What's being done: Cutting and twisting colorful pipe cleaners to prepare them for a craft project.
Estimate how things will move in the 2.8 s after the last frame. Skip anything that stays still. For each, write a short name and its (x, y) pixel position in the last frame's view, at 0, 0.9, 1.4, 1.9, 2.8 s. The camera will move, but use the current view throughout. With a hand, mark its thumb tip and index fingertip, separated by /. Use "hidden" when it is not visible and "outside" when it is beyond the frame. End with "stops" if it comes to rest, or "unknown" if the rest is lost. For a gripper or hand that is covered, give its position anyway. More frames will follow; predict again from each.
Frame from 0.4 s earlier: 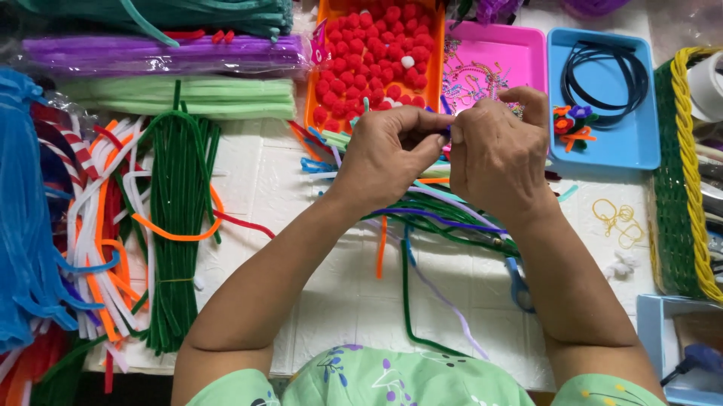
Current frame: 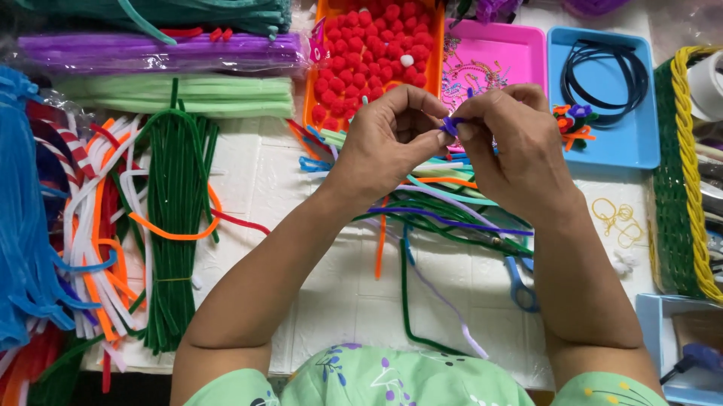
blue-purple pipe cleaner: (451, 125) (450, 118) (442, 108) (447, 107) (451, 109)
left hand: (444, 136)/(449, 107) (441, 115)/(447, 123) (428, 100)/(439, 88) (437, 107)/(442, 94) (441, 116)/(446, 102)
right hand: (467, 118)/(456, 114) (469, 122)/(460, 124) (446, 121)/(452, 118) (445, 117)/(450, 116) (461, 115)/(461, 118)

